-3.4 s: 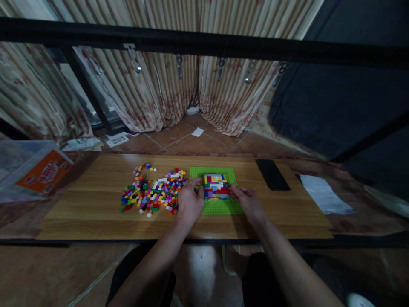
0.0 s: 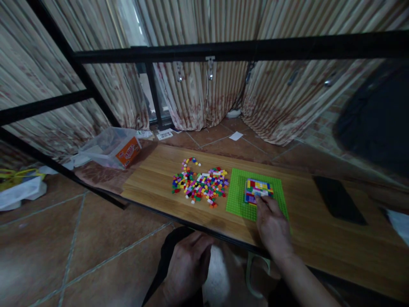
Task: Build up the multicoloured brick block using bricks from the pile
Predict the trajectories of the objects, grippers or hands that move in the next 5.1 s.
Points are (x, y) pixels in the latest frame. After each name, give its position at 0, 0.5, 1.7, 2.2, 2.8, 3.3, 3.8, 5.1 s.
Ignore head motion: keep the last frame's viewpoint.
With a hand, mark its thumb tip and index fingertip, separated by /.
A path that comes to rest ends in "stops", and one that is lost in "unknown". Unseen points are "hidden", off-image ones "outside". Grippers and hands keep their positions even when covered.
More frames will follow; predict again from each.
small white brick: hidden hidden (269, 193) (281, 192) (267, 192) (267, 191) (266, 191) hidden
left hand: (206, 248)/(216, 246) (202, 201)/(207, 198) (267, 195)/(273, 193) (261, 182)/(265, 181) (254, 187)/(259, 185) (258, 189)/(259, 185) (258, 189)/(259, 185) (241, 177)/(244, 174)
right hand: (262, 209)/(253, 196) (262, 203)/(261, 191) (269, 198)/(265, 193) (286, 195)/(281, 192) (271, 193)/(265, 193) (274, 194)/(268, 194) (273, 194)/(268, 194) (273, 190)/(273, 190)

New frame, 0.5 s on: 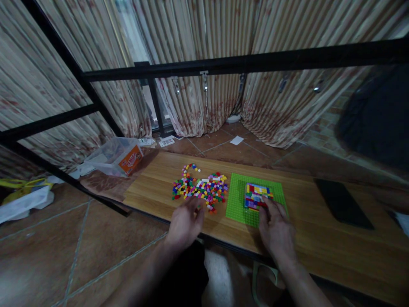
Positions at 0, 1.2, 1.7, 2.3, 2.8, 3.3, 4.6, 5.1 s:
small white brick: hidden (269, 198) (281, 196) (267, 197) (267, 196) (266, 196) hidden hidden
left hand: (202, 207)/(206, 204) (267, 200)/(273, 198) (260, 187)/(264, 186) (254, 192)/(259, 189) (258, 194)/(259, 190) (258, 194)/(259, 190) (241, 182)/(244, 179) (194, 180)/(200, 177)
right hand: (262, 208)/(261, 196) (268, 203)/(264, 198) (286, 199)/(281, 196) (271, 198)/(265, 198) (275, 198)/(269, 199) (274, 199)/(268, 199) (273, 195)/(273, 195) (274, 197)/(274, 196)

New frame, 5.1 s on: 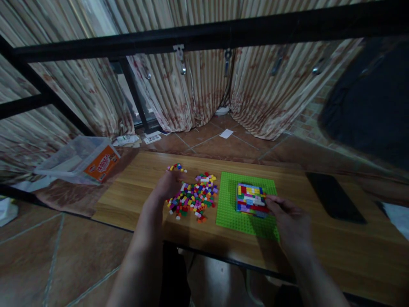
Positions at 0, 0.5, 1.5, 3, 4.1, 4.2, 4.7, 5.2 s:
long white brick: (183, 187) (183, 185) (234, 205) (248, 196) (243, 197) (246, 197) (247, 203) (245, 203)
left hand: (179, 184)/(186, 179) (179, 189)/(186, 187) (240, 204)/(233, 197) (252, 199)/(250, 196) (239, 194)/(239, 198) (239, 194)/(240, 198) (245, 204)/(245, 209) (245, 202)/(245, 210)
right hand: (267, 199)/(267, 197) (267, 199)/(267, 198) (235, 198)/(233, 197) (257, 199)/(250, 196) (251, 199)/(247, 197) (254, 199)/(250, 197) (252, 207)/(249, 208) (247, 208)/(247, 203)

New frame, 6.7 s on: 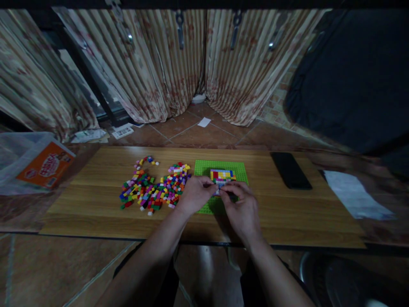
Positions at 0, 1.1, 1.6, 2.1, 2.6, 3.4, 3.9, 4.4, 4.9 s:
small purple brick: hidden hidden hidden hidden hidden (219, 191) (243, 183) (236, 186) (234, 185)
left hand: (217, 187)/(217, 192) (167, 171)/(174, 171) (175, 174)/(180, 170) (166, 179)/(174, 174) (169, 176)/(170, 173) (227, 186)/(228, 177) (219, 173)/(217, 175) stops
right hand: (223, 191)/(220, 190) (224, 189)/(222, 189) (221, 189)/(220, 189) (222, 188)/(220, 189) (232, 183)/(231, 184) (225, 190)/(219, 184) (245, 181)/(245, 182) (237, 185)/(238, 186) (234, 185)/(238, 185)

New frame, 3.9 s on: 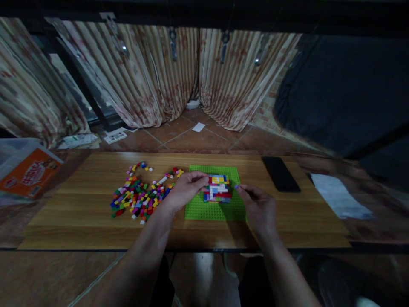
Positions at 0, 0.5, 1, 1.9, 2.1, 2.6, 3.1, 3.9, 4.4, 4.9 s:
small purple brick: (236, 188) (230, 191) (228, 190) (232, 191) (231, 190) (230, 189) (230, 190) (232, 191) hidden hidden
right hand: (238, 186)/(239, 187) (231, 190)/(231, 191) (228, 190)/(231, 190) (230, 190)/(231, 189) (230, 189)/(231, 187) (230, 190)/(230, 185) (231, 189)/(230, 188) stops

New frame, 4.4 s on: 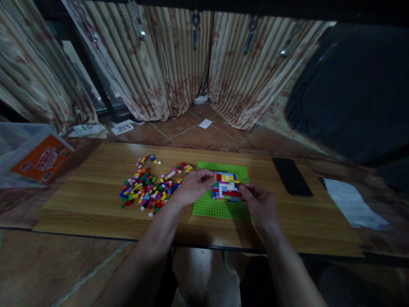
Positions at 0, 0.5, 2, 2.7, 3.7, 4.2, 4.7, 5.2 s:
pale pink-white brick: hidden hidden hidden hidden hidden (173, 173) (195, 169) (214, 186)
left hand: (217, 181)/(218, 180) (217, 181)/(218, 181) (217, 191)/(219, 178) (216, 190)/(219, 179) (196, 174)/(198, 169) (172, 176)/(175, 177) (194, 172)/(196, 174) (210, 185)/(213, 188)

